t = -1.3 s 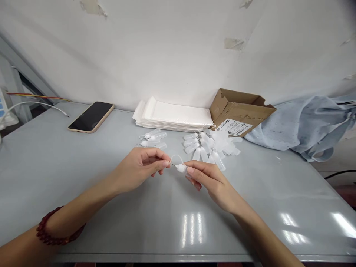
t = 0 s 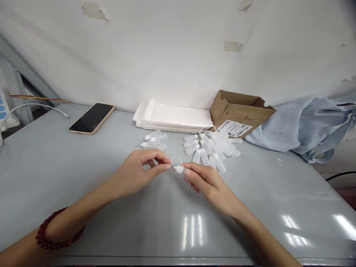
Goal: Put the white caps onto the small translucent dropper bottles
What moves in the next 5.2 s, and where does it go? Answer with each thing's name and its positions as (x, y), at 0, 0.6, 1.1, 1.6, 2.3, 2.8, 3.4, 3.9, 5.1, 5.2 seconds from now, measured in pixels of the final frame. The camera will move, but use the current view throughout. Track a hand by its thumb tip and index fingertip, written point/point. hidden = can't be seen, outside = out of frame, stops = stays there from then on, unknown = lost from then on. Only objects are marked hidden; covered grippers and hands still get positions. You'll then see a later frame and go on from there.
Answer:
small translucent dropper bottle: (182, 170) (182, 172) (182, 170) (184, 173) (184, 168) (182, 167) (162, 156) (163, 154) hidden hidden
small translucent dropper bottle: (196, 156) (196, 156) (196, 156) (196, 156) (196, 156) (196, 156) (197, 158) (197, 159) (192, 170) (192, 170)
left hand: (170, 165)/(169, 168) (170, 167)/(171, 172) (171, 165)/(170, 170) (172, 169)/(174, 175) (168, 165)/(167, 170) (167, 167)/(167, 173) (152, 162)/(139, 168) (157, 159)/(153, 163) (166, 159)/(170, 147) (166, 158)/(171, 148)
right hand: (185, 170)/(181, 181) (183, 172)/(182, 183) (184, 169)/(185, 182) (185, 171)/(190, 185) (186, 168)/(180, 170) (189, 162)/(183, 170) (197, 157)/(197, 156) (194, 159)/(195, 161) (189, 169)/(185, 172) (189, 169)/(185, 172)

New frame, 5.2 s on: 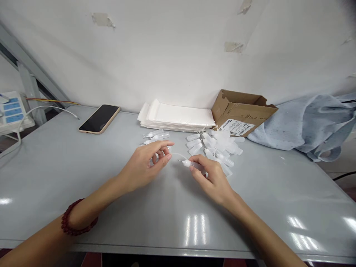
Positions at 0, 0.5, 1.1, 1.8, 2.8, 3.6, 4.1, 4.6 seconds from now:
small translucent dropper bottle: (194, 165) (195, 165) (194, 168) (194, 168) (193, 171) (191, 166) (189, 162) (189, 160)
left hand: (169, 155)/(174, 145) (169, 158)/(175, 157) (174, 161)/(175, 166) (175, 163)/(176, 168) (175, 165)/(176, 169) (174, 159)/(173, 166) (172, 159)/(171, 166) (174, 161)/(173, 161)
right hand: (192, 166)/(188, 169) (194, 166)/(190, 168) (193, 169)/(188, 171) (193, 169)/(188, 172) (192, 172)/(187, 174) (187, 170)/(186, 163) (191, 166)/(186, 162) (192, 165)/(186, 159)

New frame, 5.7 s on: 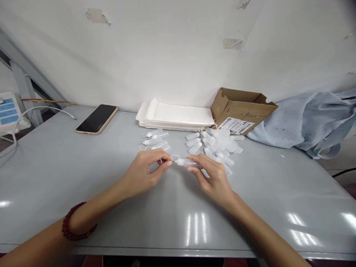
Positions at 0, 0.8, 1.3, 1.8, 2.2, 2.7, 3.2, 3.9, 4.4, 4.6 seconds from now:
small translucent dropper bottle: (187, 163) (165, 161) (163, 159) (176, 158) (165, 153) hidden hidden hidden hidden hidden
small translucent dropper bottle: hidden hidden hidden (198, 150) (206, 146) (192, 155) (190, 158) stops
left hand: (170, 162)/(171, 168) (150, 165)/(141, 172) (146, 165)/(132, 163) (164, 163)/(164, 162) (156, 159)/(150, 167) (169, 158)/(170, 156) (172, 161)/(170, 168) stops
right hand: (191, 165)/(185, 161) (200, 158)/(187, 150) (204, 155)/(189, 151) (199, 154)/(194, 147) (208, 144)/(208, 144) (196, 151)/(197, 153) (193, 155)/(195, 156) (194, 155)/(196, 155) (195, 155)/(196, 155) (193, 157)/(194, 157)

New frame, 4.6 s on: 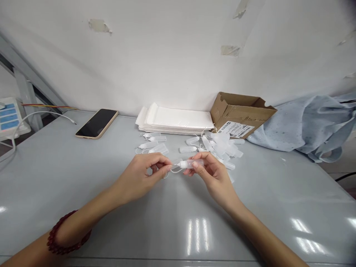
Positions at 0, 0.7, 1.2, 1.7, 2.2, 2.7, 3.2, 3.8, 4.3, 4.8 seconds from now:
small translucent dropper bottle: (191, 164) (191, 168) (191, 163) (191, 166) (190, 168) (195, 159) (182, 169) (174, 163) (170, 165) (168, 162)
left hand: (172, 167)/(171, 172) (170, 170)/(173, 174) (172, 169)/(174, 168) (171, 166)/(173, 172) (172, 169)/(172, 176) (173, 165)/(174, 166) (158, 166)/(156, 169) (165, 171)/(163, 167) (164, 171)/(160, 168) (161, 167)/(161, 164)
right hand: (193, 161)/(193, 161) (192, 168)/(188, 165) (195, 165)/(190, 161) (193, 168)/(189, 164) (191, 169)/(187, 166) (196, 161)/(193, 157) (182, 169)/(180, 167) (176, 163)/(174, 158) (179, 161)/(176, 160) (191, 155)/(184, 150)

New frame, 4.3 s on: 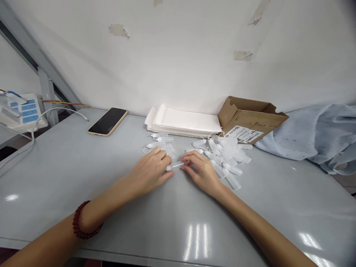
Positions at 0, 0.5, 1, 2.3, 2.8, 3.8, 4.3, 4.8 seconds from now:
small translucent dropper bottle: hidden (192, 154) (204, 149) (196, 164) (197, 164) (197, 164) (197, 168) (194, 169)
left hand: (170, 172)/(166, 168) (167, 167)/(167, 164) (177, 166)/(177, 155) (177, 160)/(179, 162) (177, 158)/(178, 164) (177, 159)/(176, 165) (177, 160)/(179, 164) (177, 162)/(180, 166)
right hand: (186, 163)/(182, 161) (197, 157)/(190, 152) (205, 153)/(205, 144) (201, 163)/(201, 162) (201, 163)/(201, 163) (199, 168)/(198, 166) (198, 174)/(192, 167) (196, 172)/(189, 168)

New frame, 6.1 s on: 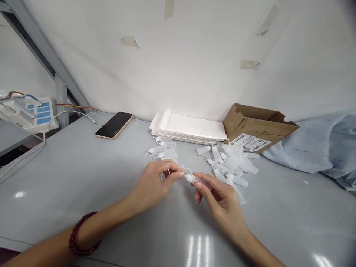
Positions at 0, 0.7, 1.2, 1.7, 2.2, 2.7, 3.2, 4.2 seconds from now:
small translucent dropper bottle: (195, 181) (196, 180) (195, 182) (198, 180) (196, 180) (188, 171) (177, 170) (177, 170)
small translucent dropper bottle: hidden hidden hidden hidden hidden hidden (222, 181) (204, 195)
left hand: (182, 171)/(182, 180) (181, 170)/(181, 177) (182, 174)/(181, 182) (183, 171)/(183, 178) (182, 172)/(180, 181) (172, 171)/(169, 179) (160, 149)/(151, 158) (184, 180)/(190, 168)
right hand: (199, 183)/(190, 178) (198, 180)/(189, 179) (196, 181)/(187, 181) (201, 177)/(193, 176) (199, 179)/(191, 180) (207, 172)/(204, 171) (219, 178)/(229, 186) (201, 190)/(196, 202)

